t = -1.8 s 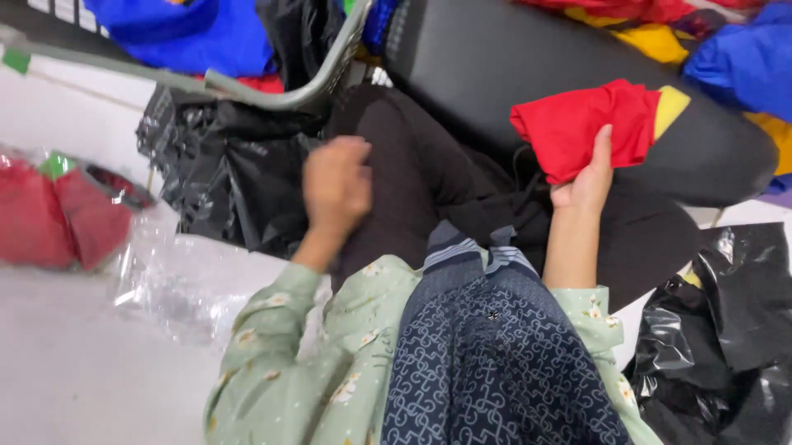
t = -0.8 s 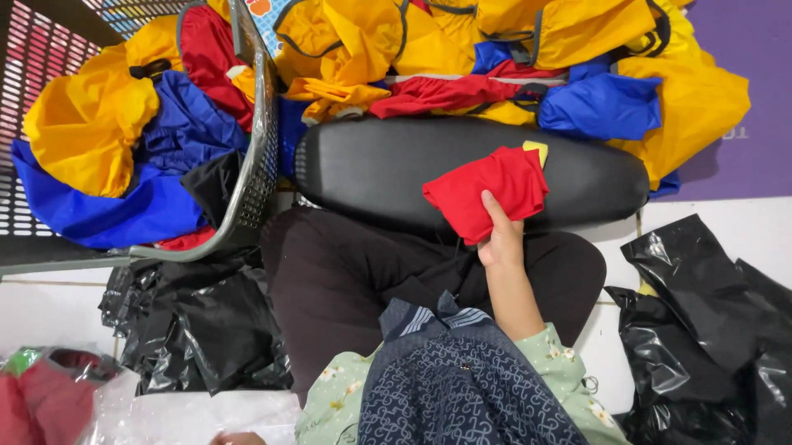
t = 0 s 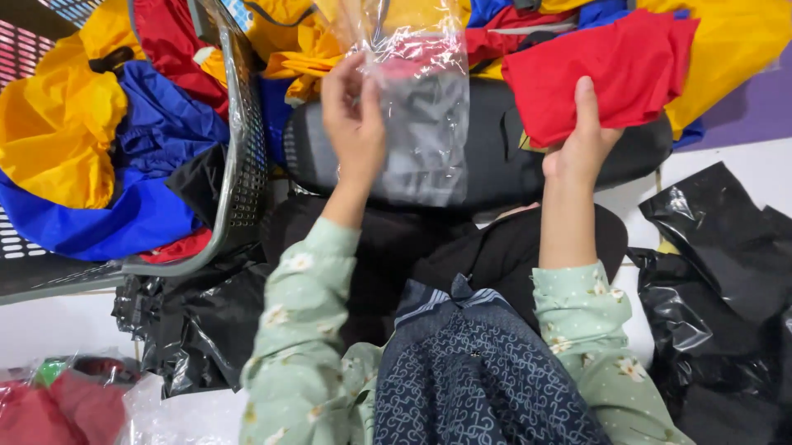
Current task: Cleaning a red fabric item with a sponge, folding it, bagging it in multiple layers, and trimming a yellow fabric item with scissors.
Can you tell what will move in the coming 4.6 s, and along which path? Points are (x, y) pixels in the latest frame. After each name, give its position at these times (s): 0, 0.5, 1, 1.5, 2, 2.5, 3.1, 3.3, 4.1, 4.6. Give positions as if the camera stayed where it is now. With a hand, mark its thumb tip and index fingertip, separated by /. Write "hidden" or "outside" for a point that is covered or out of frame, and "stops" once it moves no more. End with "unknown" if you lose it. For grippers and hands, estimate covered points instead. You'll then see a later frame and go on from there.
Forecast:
folded red fabric item: (599, 74) (575, 73) (547, 81) (527, 86) (552, 130) (515, 125) (496, 162) (467, 162) (447, 152) (442, 154)
clear plastic bag: (415, 105) (404, 96) (424, 87) (436, 104) (428, 90) (399, 85) (399, 109) (409, 105) (398, 95) (397, 102)
left hand: (379, 88)/(372, 65) (397, 155)/(408, 118) (442, 169)/(439, 131) (430, 191)/(437, 159) (426, 129)/(438, 133) (437, 132)/(444, 123) (417, 137)/(404, 112) (412, 146)/(388, 125) (407, 176)/(396, 148) (418, 185)/(407, 166)
right hand: (586, 91)/(605, 78) (575, 87)/(592, 73) (523, 108)/(538, 91) (523, 97)/(530, 86) (538, 163)/(554, 129) (497, 143)/(544, 118) (451, 176)/(464, 165) (455, 165)/(459, 162) (452, 195)/(430, 143) (441, 167)/(430, 153)

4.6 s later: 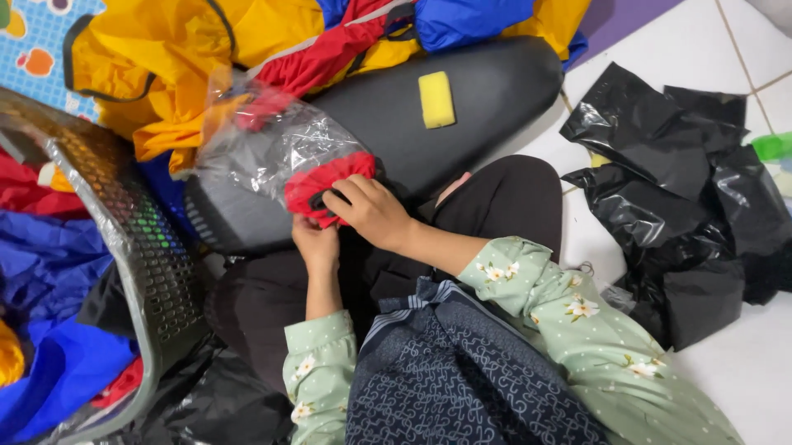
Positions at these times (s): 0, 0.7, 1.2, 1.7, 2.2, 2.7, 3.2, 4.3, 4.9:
folded red fabric item: (328, 188) (302, 193) (305, 203) (274, 156) (276, 143) (283, 146) (289, 140) (319, 169) (326, 163)
clear plastic bag: (275, 142) (253, 140) (301, 147) (295, 148) (306, 154) (316, 163) (323, 168) (319, 157) (325, 151)
left hand: (335, 211)/(315, 199) (348, 207)/(318, 193) (353, 222)/(353, 214) (344, 225)/(343, 218) (306, 231)/(308, 215) (329, 252)/(323, 229) (299, 200)/(304, 193) (358, 182)/(363, 159) (336, 181)/(316, 156)
right hand: (339, 195)/(321, 188) (347, 200)/(324, 172) (354, 228)/(323, 204) (305, 197)/(298, 163) (329, 202)/(300, 161) (352, 245)/(343, 227) (357, 147)/(354, 149) (371, 155)/(377, 157) (336, 186)/(316, 156)

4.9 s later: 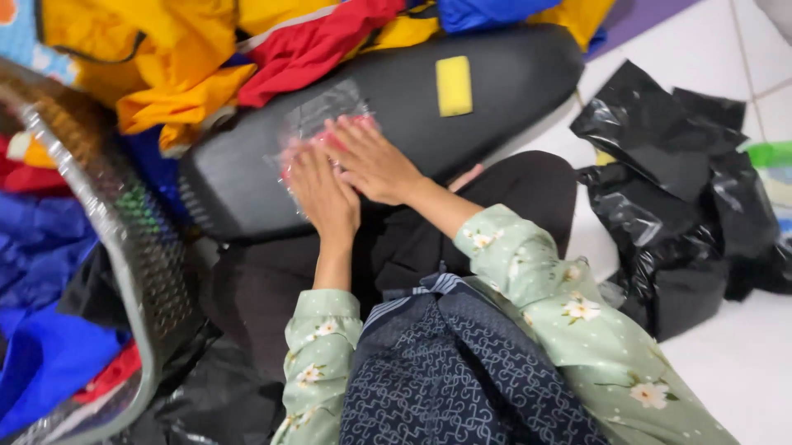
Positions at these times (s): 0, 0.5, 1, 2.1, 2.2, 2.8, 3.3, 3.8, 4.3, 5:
folded red fabric item: (329, 148) (334, 160) (340, 169) (322, 175) (323, 171) (366, 219) (393, 135) (389, 138) stops
clear plastic bag: (328, 136) (332, 147) (336, 159) (319, 173) (320, 169) (360, 217) (394, 134) (391, 135) stops
black plastic mailer bag: hidden hidden hidden hidden hidden hidden hidden (210, 387) (196, 396) (235, 375)
left hand: (338, 167)/(318, 141) (338, 166)/(315, 146) (343, 169)/(323, 143) (315, 174)/(275, 150) (307, 167)/(252, 155) (361, 218)/(350, 206) (278, 374)/(228, 373) (221, 399)/(175, 418) (196, 397)/(183, 392) (325, 293)/(334, 292)
right hand: (338, 173)/(319, 141) (343, 177)/(326, 148) (340, 157)/(325, 139) (344, 178)/(336, 141) (345, 174)/(337, 136) (377, 236)/(369, 215) (398, 123)/(399, 127) (401, 120)/(396, 125) (386, 131)/(395, 138) (393, 130)/(400, 136)

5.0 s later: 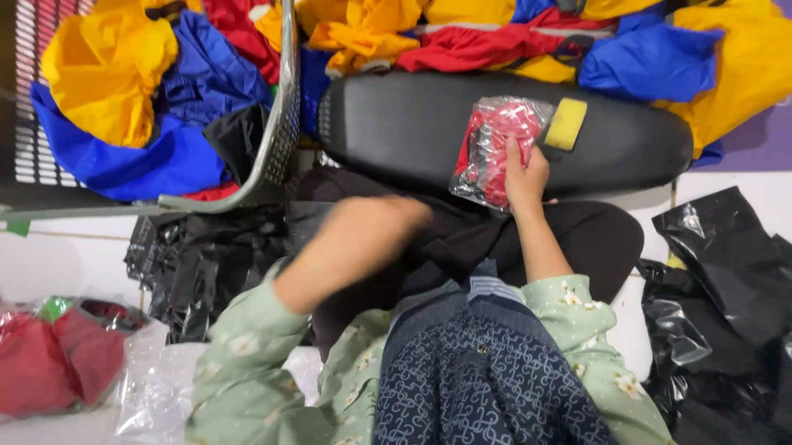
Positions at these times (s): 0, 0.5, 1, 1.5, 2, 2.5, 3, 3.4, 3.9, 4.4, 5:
folded red fabric item: (499, 151) (592, 135) (544, 150) (500, 179) (485, 202) (483, 209) (511, 189) (502, 186) (487, 193) (514, 169) hidden
clear plastic bag: (499, 151) (592, 135) (547, 150) (502, 179) (484, 206) (481, 214) (508, 190) (498, 186) (485, 193) (514, 169) hidden
black plastic mailer bag: (309, 241) (450, 104) (421, 96) (421, 97) (440, 86) (444, 103) (482, 96) (467, 98) (463, 102) (471, 104) (455, 82)
left hand: (405, 221)/(411, 225) (428, 21)/(431, 0) (467, 171)/(468, 146) (447, 153)/(461, 148) (451, 170)/(484, 140) (442, 185)/(488, 157) (467, 183)/(486, 166) (469, 179)/(479, 167) (452, 193)/(464, 164) (464, 182)/(481, 166) (459, 173)/(481, 152)
right hand: (507, 143)/(508, 152) (611, 143)/(601, 137) (559, 140)/(590, 129) (505, 174)/(542, 149) (477, 180)/(484, 157) (481, 193)/(493, 164) (530, 166)/(546, 145) (520, 170)/(535, 151) (501, 229)/(464, 190) (470, 183)/(470, 168) (468, 173)/(468, 167)

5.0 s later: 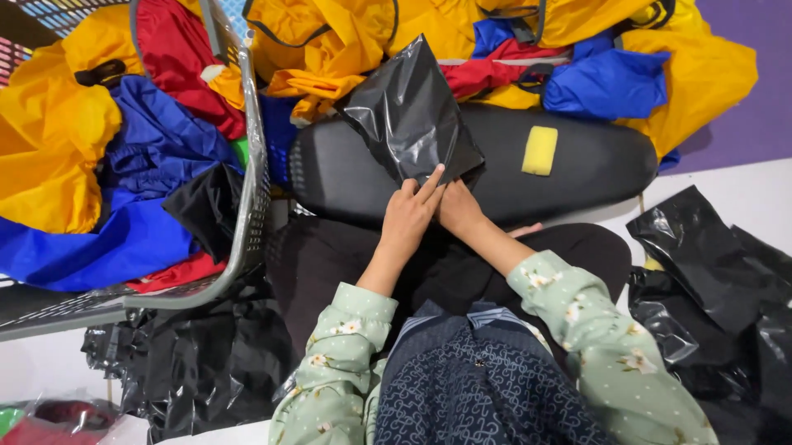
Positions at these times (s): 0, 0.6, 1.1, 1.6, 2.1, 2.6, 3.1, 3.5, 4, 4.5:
black plastic mailer bag: (412, 115) (406, 138) (398, 140) (400, 141) (405, 143) (403, 155) (407, 158) (410, 164) (431, 173) (435, 179)
left hand: (428, 199)/(446, 178) (445, 208)/(456, 197) (443, 222)/(471, 202) (428, 162)/(422, 126) (401, 134)/(395, 97) (403, 137)/(396, 104) (408, 139)/(397, 106) (401, 183)/(405, 144) (398, 245)/(423, 191) (410, 228)/(427, 181)
right hand: (436, 197)/(435, 192) (427, 222)/(426, 210) (425, 245)/(432, 211) (435, 211)/(436, 194) (384, 127)/(384, 88) (382, 133)/(384, 94) (382, 134)/(388, 92) (433, 166)/(446, 134) (493, 200)/(470, 173) (488, 170)/(476, 169)

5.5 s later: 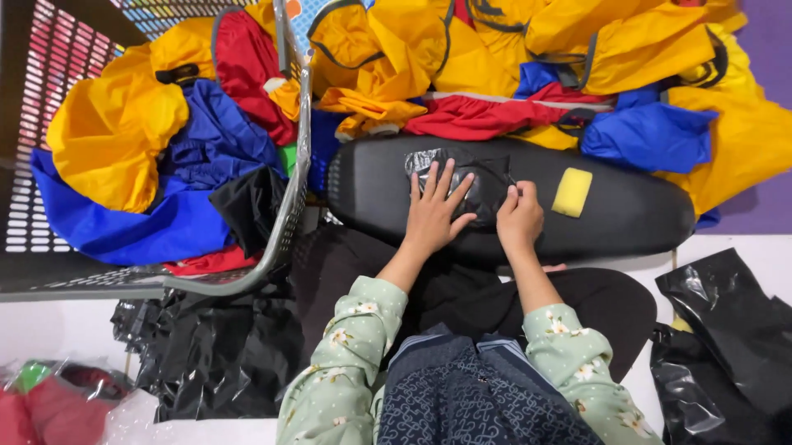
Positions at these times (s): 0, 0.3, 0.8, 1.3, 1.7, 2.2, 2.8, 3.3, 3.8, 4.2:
black plastic mailer bag: (460, 188) (454, 177) (455, 179) (452, 185) (454, 190) (462, 209) (455, 189) (451, 187) (473, 182) (546, 193)
left hand: (476, 216)/(476, 177) (471, 209)/(470, 173) (450, 186)/(449, 157) (447, 190)/(446, 159) (447, 194)/(446, 163) (454, 212)/(452, 182) (427, 198)/(410, 170) (442, 204)/(440, 174) (447, 203)/(454, 186) (459, 209)/(452, 182)
right hand: (514, 188)/(517, 186) (483, 159)/(494, 138) (454, 174)/(452, 148) (451, 177)/(451, 149) (451, 180)/(452, 154) (463, 210)/(478, 185) (440, 222)/(447, 215) (442, 214)/(446, 184) (467, 196)/(513, 169) (573, 204)/(587, 203)

